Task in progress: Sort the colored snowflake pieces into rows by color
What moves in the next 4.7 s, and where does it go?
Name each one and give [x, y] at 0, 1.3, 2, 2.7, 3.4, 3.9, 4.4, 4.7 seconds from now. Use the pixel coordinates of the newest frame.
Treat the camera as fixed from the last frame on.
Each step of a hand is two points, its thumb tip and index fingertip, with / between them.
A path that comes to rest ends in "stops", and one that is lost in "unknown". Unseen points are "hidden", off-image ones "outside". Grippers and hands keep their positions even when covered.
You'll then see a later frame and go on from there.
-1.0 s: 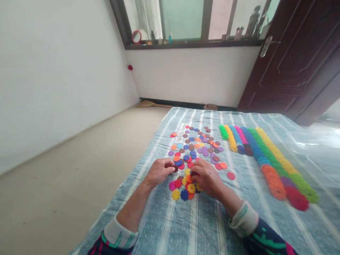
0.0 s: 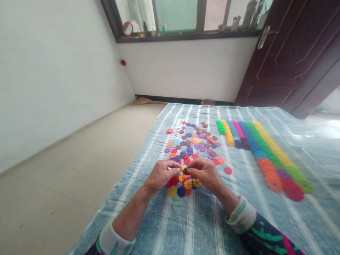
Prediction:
brown snowflake piece: [182, 170] [184, 168] [245, 142] [245, 142] [245, 142] hidden hidden hidden
brown snowflake piece: [185, 171] [186, 168] [248, 142] [248, 144] stops
left hand: [180, 169]/[182, 172] [182, 169]/[181, 168] [178, 162]/[177, 161] [167, 161]/[165, 159] [169, 167]/[166, 172] [170, 169]/[165, 173] [169, 170]/[165, 174] [182, 152]/[176, 157]
right hand: [186, 171]/[187, 170] [188, 169]/[186, 167] [246, 146]/[242, 146] [241, 144]/[241, 145] [238, 155]/[238, 158] [237, 141]/[238, 142] [234, 143]/[235, 139] [235, 143]/[235, 138]

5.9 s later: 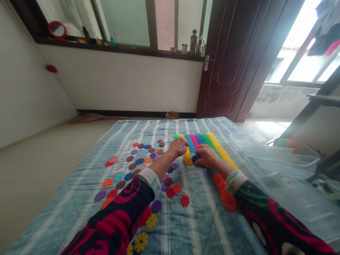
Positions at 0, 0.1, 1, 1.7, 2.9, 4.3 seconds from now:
brown snowflake piece: hidden hidden hidden hidden [158, 228] [158, 221]
left hand: [184, 149]/[189, 149] [179, 149]/[184, 149] [104, 192]/[107, 196] [123, 195]/[119, 196] [103, 229]/[108, 225] [156, 220]/[154, 223]
right hand: [196, 162]/[196, 158] [196, 162]/[196, 157] [169, 218]/[168, 215] [165, 228]/[164, 232] [160, 232]/[157, 234] [158, 228]/[157, 227]

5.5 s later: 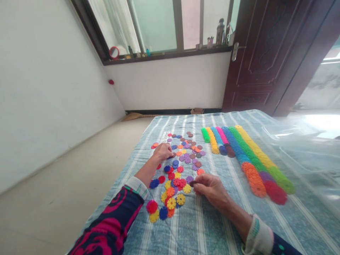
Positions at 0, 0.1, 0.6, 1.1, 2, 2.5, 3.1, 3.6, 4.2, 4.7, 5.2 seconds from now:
brown snowflake piece: [192, 183] [192, 184] [197, 174] [202, 174] [231, 151] [231, 153] stops
brown snowflake piece: [192, 183] [192, 183] [197, 173] [202, 174] [231, 150] hidden hidden hidden hidden hidden hidden
brown snowflake piece: [174, 154] [174, 155] [187, 163] [201, 173] [231, 152] hidden hidden hidden hidden hidden hidden
brown snowflake piece: hidden hidden [198, 162] [198, 162] [198, 162] [198, 162] [198, 165] [202, 166] [204, 159] [204, 158] [210, 153]
brown snowflake piece: hidden hidden hidden hidden hidden [192, 156] [192, 156] [192, 156] [195, 152] [197, 149] [208, 153]
left hand: [173, 156]/[172, 155] [173, 156]/[172, 154] [185, 162]/[182, 162] [201, 178]/[199, 176] [185, 162]/[183, 167] [185, 167]/[184, 171] [167, 165]/[167, 167] [185, 157]/[186, 160] [198, 158]/[199, 159] [198, 144]/[197, 146] [206, 152]/[205, 152]
right hand: [194, 187]/[194, 188] [194, 186]/[194, 187] [197, 176]/[197, 176] [202, 176]/[200, 176] [233, 153]/[233, 153] [220, 154]/[221, 153] [200, 164]/[201, 165] [203, 164]/[206, 168] [204, 159]/[208, 162] [204, 159]/[204, 160] [210, 154]/[209, 154]

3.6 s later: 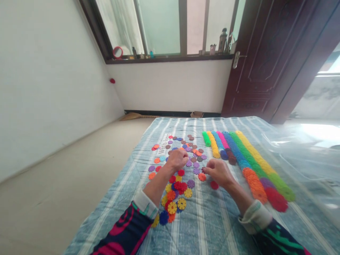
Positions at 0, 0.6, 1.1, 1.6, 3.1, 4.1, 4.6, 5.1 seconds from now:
brown snowflake piece: [204, 170] [207, 163] [206, 162] [212, 157] [230, 158] [233, 162] stops
brown snowflake piece: [193, 159] [196, 155] [199, 152] [209, 157] [229, 158] hidden hidden hidden
left hand: [187, 160]/[187, 163] [200, 162]/[200, 163] [200, 148]/[199, 149] [207, 156]/[207, 156] [231, 160]/[229, 163] [194, 152]/[196, 154] [190, 148]/[192, 149] [193, 157]/[194, 160]
right hand: [204, 168]/[207, 172] [206, 162]/[209, 166] [206, 163]/[206, 164] [212, 158]/[211, 158] [230, 157]/[230, 157] [195, 161]/[197, 156] [197, 151]/[199, 153] [201, 152]/[201, 154]

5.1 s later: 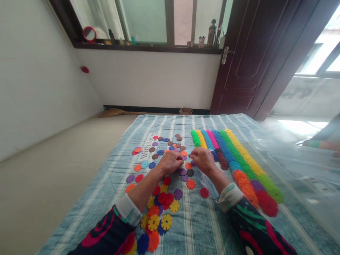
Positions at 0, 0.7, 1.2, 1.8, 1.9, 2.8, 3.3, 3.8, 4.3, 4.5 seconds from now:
brown snowflake piece: [190, 172] [187, 166] [212, 148] [216, 153] [217, 154] hidden hidden hidden hidden hidden
brown snowflake piece: [190, 156] [211, 150] hidden hidden hidden hidden hidden hidden hidden hidden
brown snowflake piece: hidden hidden hidden hidden hidden [182, 148] [182, 148] [183, 148] [186, 150] [191, 158]
left hand: [181, 162]/[182, 166] [188, 166]/[185, 169] [210, 147]/[211, 149] [218, 149]/[217, 150] [218, 149]/[218, 151] [175, 149]/[179, 150] [177, 156]/[180, 155] [182, 150]/[183, 148] [185, 153]/[184, 152] [191, 163]/[190, 160]
right hand: [190, 155]/[190, 158] [210, 153]/[210, 153] [216, 157]/[217, 153] [217, 157]/[219, 152] [217, 157]/[219, 151] [201, 162]/[201, 162] [191, 163]/[190, 164] [191, 164]/[190, 166] [192, 158]/[193, 160] [192, 160]/[192, 162]

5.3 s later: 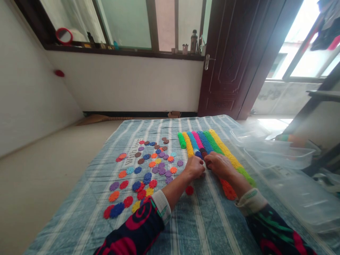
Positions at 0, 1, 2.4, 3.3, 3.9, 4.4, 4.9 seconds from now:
brown snowflake piece: [166, 142] [166, 142] [166, 142] [185, 166] [200, 170] stops
left hand: [202, 170]/[205, 168] [166, 151]/[167, 151] [166, 144]/[164, 143] [186, 167]/[182, 166] [199, 167]/[196, 166] [202, 171]/[198, 167] [201, 169]/[197, 169]
right hand: [209, 163]/[206, 165] [194, 170]/[192, 169] [183, 170]/[183, 176] [182, 169]/[181, 165] [199, 170]/[197, 169] stops

